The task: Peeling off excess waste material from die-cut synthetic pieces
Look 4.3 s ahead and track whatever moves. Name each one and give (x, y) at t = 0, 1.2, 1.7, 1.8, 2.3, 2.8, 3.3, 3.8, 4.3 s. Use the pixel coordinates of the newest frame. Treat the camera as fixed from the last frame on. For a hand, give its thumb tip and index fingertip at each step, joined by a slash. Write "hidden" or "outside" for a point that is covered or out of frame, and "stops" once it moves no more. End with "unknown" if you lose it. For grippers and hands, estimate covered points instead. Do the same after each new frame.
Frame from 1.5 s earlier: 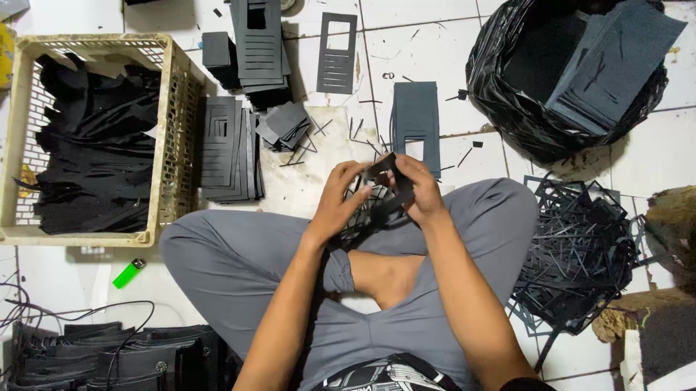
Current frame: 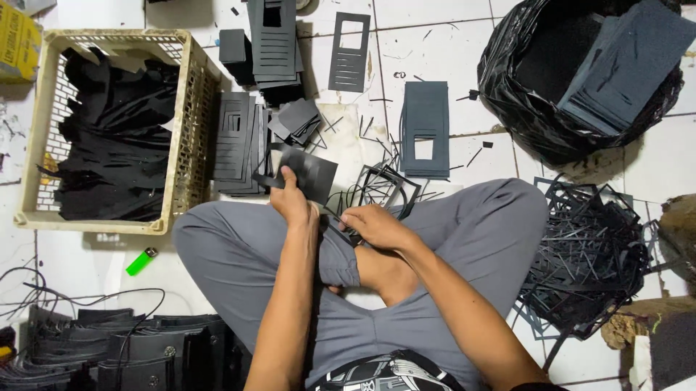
black die-cut panel with window and slots: (301, 174) (363, 173) (352, 167) (350, 166) (327, 166) (345, 172) (352, 179) (348, 169) (350, 170)
left hand: (282, 166)/(285, 170) (345, 163)/(356, 174) (344, 167)/(351, 177) (344, 166)/(350, 177) (314, 161)/(323, 170) (339, 161)/(341, 165) (356, 171)/(354, 172) (353, 174)/(349, 177) (348, 167)/(346, 171)
right hand: (346, 218)/(346, 230) (375, 167)/(375, 174) (351, 177)/(351, 164) (351, 169)/(351, 168) (347, 191)/(337, 189) (359, 176)/(359, 172) (362, 180)/(363, 183) (359, 181)/(361, 184) (364, 180)/(361, 174)

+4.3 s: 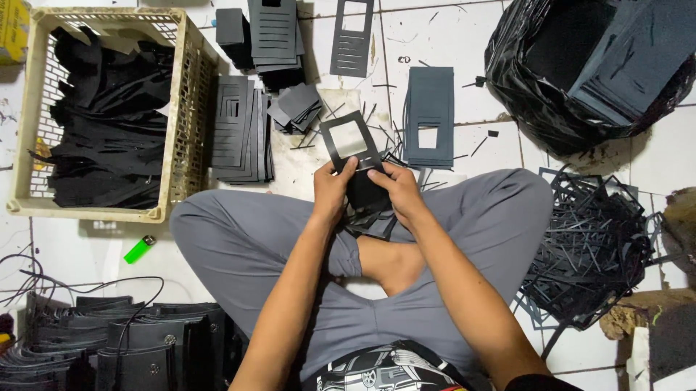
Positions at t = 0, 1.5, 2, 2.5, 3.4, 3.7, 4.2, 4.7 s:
left hand: (354, 161)/(351, 164) (370, 181)/(368, 181) (357, 164)/(355, 164) (361, 162)/(358, 166) (360, 165)/(358, 169) (364, 163)/(360, 169) (361, 166)/(358, 175) (365, 162)/(358, 167)
right hand: (370, 174)/(367, 168) (374, 174)/(373, 174) (392, 159)/(383, 163) (374, 175)/(372, 175) (375, 171)/(374, 177) (368, 174)/(367, 176) (372, 174)/(370, 176) (364, 175)/(366, 167)

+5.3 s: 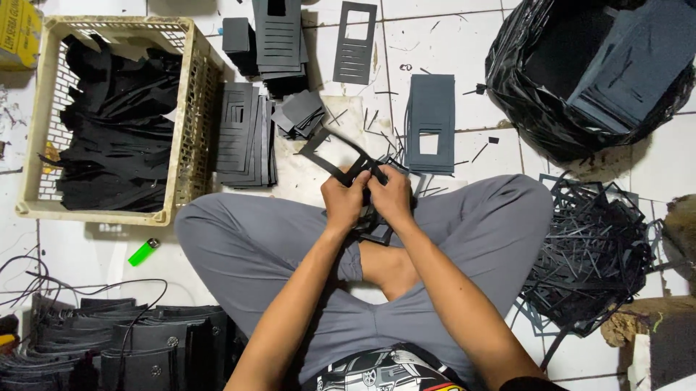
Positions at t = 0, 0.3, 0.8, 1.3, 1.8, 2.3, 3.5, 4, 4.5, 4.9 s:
black die-cut panel with window and slots: (346, 164) (357, 174) (359, 175) (362, 179) (366, 179) (373, 172) (350, 168) (355, 165) (344, 158) (359, 159)
left hand: (367, 173)/(361, 180) (355, 165)/(352, 171) (352, 161)/(355, 168) (344, 157)/(354, 166) (353, 162)/(361, 165) (376, 182)/(367, 163) (367, 175)/(363, 176) (352, 164)/(351, 167) (341, 157)/(341, 160) (366, 167)/(361, 169)
right hand: (374, 177)/(371, 177) (366, 174)/(364, 166) (376, 173)/(372, 167) (378, 179)/(368, 169) (371, 172)/(370, 174) (378, 176)/(380, 171) (370, 174)/(372, 177) (385, 173)/(372, 160) (382, 189)/(372, 180) (366, 174)/(370, 177)

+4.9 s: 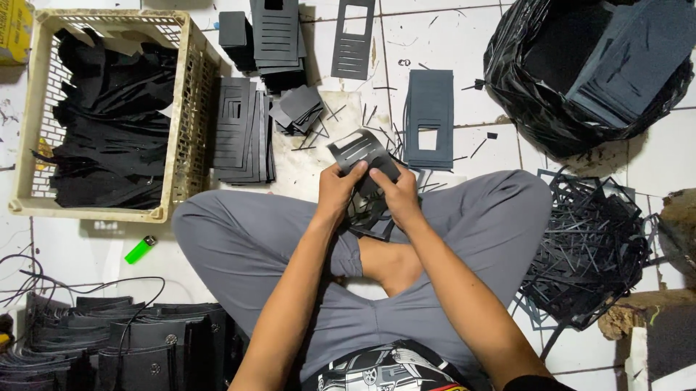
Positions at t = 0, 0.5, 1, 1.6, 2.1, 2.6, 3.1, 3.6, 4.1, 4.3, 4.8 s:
black die-cut panel with window and slots: (362, 155) (356, 154) (352, 157) (354, 155) (354, 152) (347, 149) (359, 156) (348, 155) (349, 163) (353, 162) (348, 159)
left hand: (370, 164)/(364, 166) (366, 170)/(362, 173) (366, 170)/(364, 175) (356, 160)/(355, 164) (362, 162)/(356, 163) (374, 173)/(371, 172) (368, 165)/(364, 171) (369, 169)/(362, 175) (367, 175)/(366, 178) (364, 169)/(361, 173) (362, 166)/(358, 167)
right hand: (370, 171)/(374, 174) (375, 177)/(375, 179) (375, 175)/(375, 180) (384, 176)/(377, 159) (378, 168)/(374, 165) (379, 173)/(376, 170) (383, 169)/(380, 161) (375, 175)/(375, 175) (376, 175)/(375, 176) (375, 177)/(370, 173) (375, 173)/(373, 171)

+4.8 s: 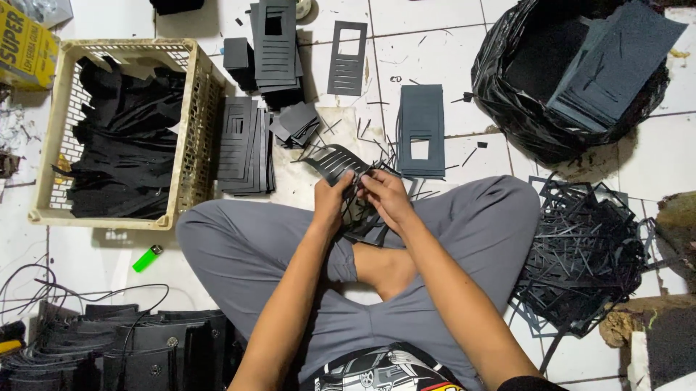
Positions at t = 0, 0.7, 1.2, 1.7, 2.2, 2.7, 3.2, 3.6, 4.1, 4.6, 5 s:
black die-cut panel with window and slots: (337, 165) (350, 165) (300, 140) (230, 139) (242, 146) (228, 143) stops
dark die-cut panel with blue-gray backing: (421, 129) (421, 129) (421, 129) (421, 129) (421, 129) (421, 129) (421, 129) (412, 131) (397, 135) (354, 208) (343, 228)
left hand: (352, 173)/(348, 173) (328, 164)/(329, 155) (276, 166)/(269, 138) (217, 164)/(209, 149) (245, 184)/(243, 174) (245, 176)/(244, 167) (267, 168)/(270, 154) (331, 175)/(340, 172) (333, 174)/(332, 155) (336, 180)/(336, 177) (333, 177)/(334, 175)
right hand: (364, 179)/(362, 177) (376, 176)/(375, 170) (322, 166)/(324, 151) (289, 156)/(291, 150) (260, 162)/(264, 160) (265, 169)/(265, 164) (418, 182)/(416, 161) (408, 170)/(408, 159) (393, 151)/(391, 147) (341, 188)/(341, 182) (334, 221)/(334, 214)

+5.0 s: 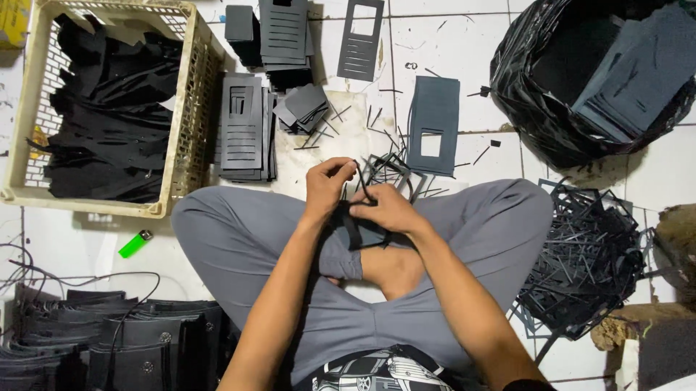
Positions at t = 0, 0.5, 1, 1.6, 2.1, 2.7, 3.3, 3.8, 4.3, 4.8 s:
dark die-cut panel with blue-gray backing: (359, 220) (365, 200) (346, 176) (363, 171) (320, 146) (371, 177) (361, 167) (366, 175) (366, 172) (362, 165)
left hand: (353, 167)/(354, 165) (370, 182)/(370, 181) (325, 149)/(329, 156) (353, 164)/(348, 159) (309, 142)/(311, 143) (351, 158)/(354, 159) (365, 170)/(363, 170) (353, 162)/(352, 156) (358, 167)/(353, 165) (359, 168)/(356, 169)
right hand: (352, 213)/(351, 205) (384, 165)/(380, 164) (385, 174)/(390, 154) (377, 167)/(374, 170) (361, 213)/(360, 206) (381, 171)/(380, 165) (370, 178)/(372, 180) (377, 174)/(367, 155) (369, 175)/(370, 166) (365, 174)/(369, 179)

